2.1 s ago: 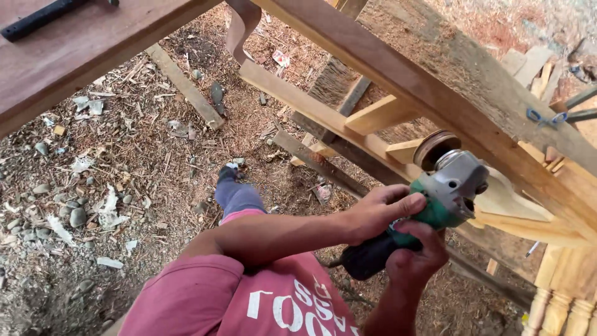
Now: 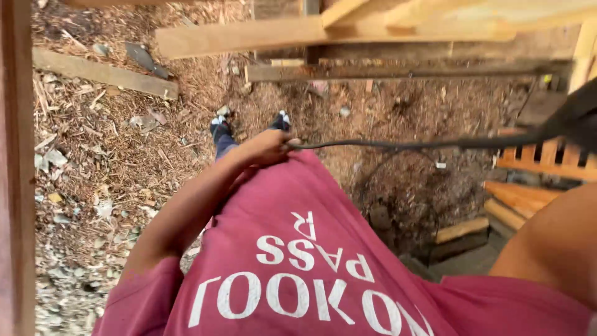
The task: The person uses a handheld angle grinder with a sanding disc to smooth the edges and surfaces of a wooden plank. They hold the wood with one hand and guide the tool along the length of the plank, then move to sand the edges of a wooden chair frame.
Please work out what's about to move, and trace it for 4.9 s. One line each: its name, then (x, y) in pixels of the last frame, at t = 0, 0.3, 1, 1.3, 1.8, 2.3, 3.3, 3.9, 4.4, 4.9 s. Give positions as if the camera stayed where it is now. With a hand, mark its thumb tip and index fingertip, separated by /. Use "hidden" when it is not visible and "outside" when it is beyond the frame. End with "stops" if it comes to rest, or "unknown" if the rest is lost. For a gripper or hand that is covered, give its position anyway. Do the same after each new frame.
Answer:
green and grey angle grinder: hidden (532, 24) (247, 60) (237, 60) (256, 58) (295, 61) (352, 63) (385, 60) (410, 59) (439, 57)
wooden chair frame: (401, 21) (401, 21) outside outside outside outside outside outside outside outside
left hand: (296, 149)/(290, 152) (258, 144)/(256, 130) (163, 86)/outside (167, 89)/outside (160, 94)/outside (161, 92)/outside (148, 101)/outside (140, 104)/(107, 1) (85, 31)/(96, 1) (84, 29)/(85, 5)

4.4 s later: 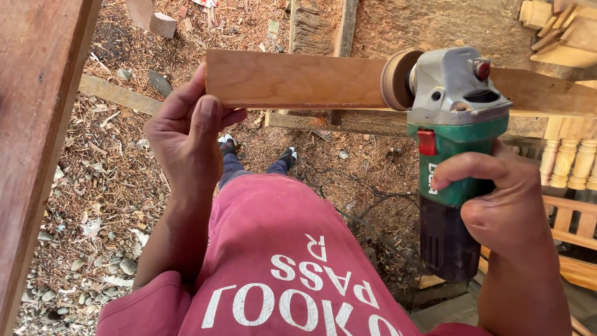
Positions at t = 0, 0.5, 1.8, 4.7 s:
green and grey angle grinder: (454, 149) (475, 149) (516, 145) (580, 147)
wooden chair frame: (513, 91) (530, 93) (448, 87) (486, 85)
left hand: (209, 102)/(207, 72) (203, 98)/(198, 75) (186, 97)/(176, 92) (278, 80)/(245, 73)
right hand: (478, 211)/(440, 188) (496, 208)/(462, 189) (534, 203)/(506, 182) (586, 204)/(561, 176)

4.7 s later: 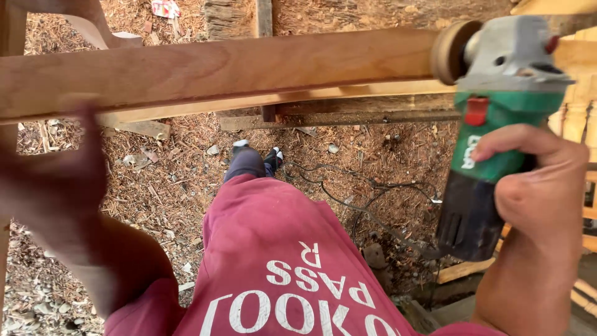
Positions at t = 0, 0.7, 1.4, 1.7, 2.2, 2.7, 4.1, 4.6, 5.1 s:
green and grey angle grinder: (499, 121) (372, 141) (391, 135) (413, 128) (443, 121) (472, 120) (533, 118) (545, 119) (564, 116)
wooden chair frame: (382, 61) (279, 84) (291, 82) (304, 79) (325, 75) (348, 70) (386, 71) (396, 68) (407, 64)
left hand: (89, 93)/(9, 94) (218, 73)/(218, 64) (228, 79)/(214, 67) (214, 72)/(208, 63) (225, 64)/(199, 63) (227, 60)/(194, 62) (233, 90)/(183, 66) unknown
right hand: (514, 191)/(480, 159) (404, 190)/(361, 184) (421, 193)/(377, 178) (443, 188)/(398, 174) (470, 181)/(429, 166) (499, 181)/(457, 162) (554, 181)/(520, 154) (567, 182)/(530, 154) (577, 178)/(545, 148)

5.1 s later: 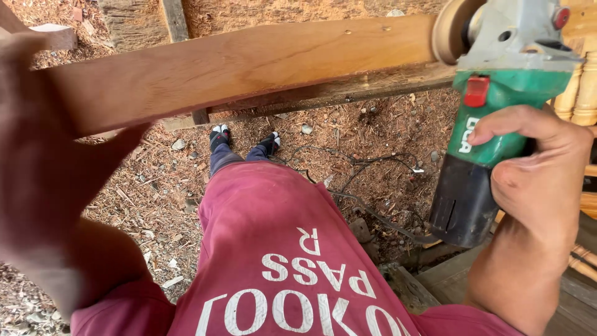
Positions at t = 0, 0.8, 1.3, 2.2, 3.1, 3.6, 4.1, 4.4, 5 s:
green and grey angle grinder: (499, 103) (424, 115) (448, 115) (443, 136) (343, 181) (385, 158) (369, 158) (322, 168) (343, 161)
wooden chair frame: (308, 56) (290, 62) (299, 60) (280, 61) (235, 67) (263, 61) (243, 66) (196, 78) (210, 76)
left hand: (148, 116)/(59, 42) (256, 96)/(191, 52) (245, 87)/(178, 64) (200, 91)/(125, 38) (179, 94)/(109, 70) (176, 92)/(100, 75) (176, 95)/(101, 70) (173, 97)/(111, 52) (183, 106)/(108, 51)
right hand: (512, 175)/(479, 142) (457, 185)/(406, 167) (474, 186)/(431, 159) (456, 213)/(419, 181) (372, 235)/(323, 226) (412, 226)/(367, 206) (396, 224)/(350, 203) (362, 232)/(305, 219) (376, 233)/(325, 209)

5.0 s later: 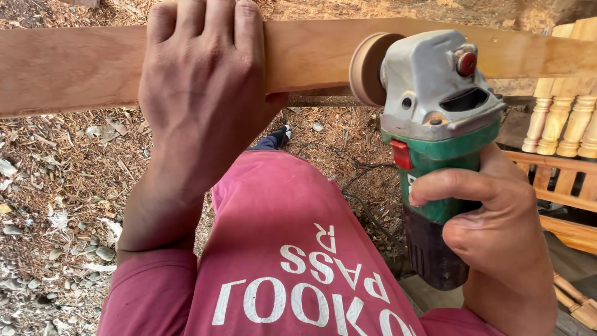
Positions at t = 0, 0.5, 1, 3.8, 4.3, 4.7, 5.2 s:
green and grey angle grinder: (440, 154) (465, 151) (487, 146) outside outside outside outside
wooden chair frame: (322, 54) (342, 51) (379, 50) hidden hidden (430, 71) (428, 63)
left hand: (282, 81)/(244, 13) (282, 69)/(232, 20) (274, 74)/(213, 25) unknown
right hand: (463, 224)/(417, 197) (485, 216)/(444, 194) (492, 204)/(463, 190) outside/(586, 157) unknown

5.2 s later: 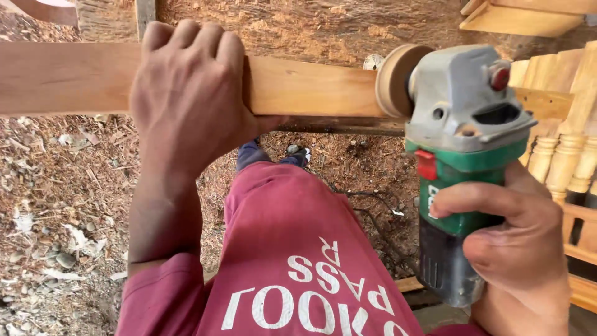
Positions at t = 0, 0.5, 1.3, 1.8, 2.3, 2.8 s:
green and grey angle grinder: (462, 168) (397, 178) (416, 172) (433, 171) (456, 175) (475, 180)
left hand: (297, 120)/(227, 65) (285, 111)/(236, 71) (280, 89)/(231, 65) (280, 93)/(224, 66) (297, 81)/(213, 68) (262, 81)/(199, 77)
right hand: (465, 228)/(439, 210) (415, 243)/(372, 214) (421, 239)/(393, 212) (429, 244)/(409, 207) (470, 252)/(429, 211) (493, 247)/(450, 215)

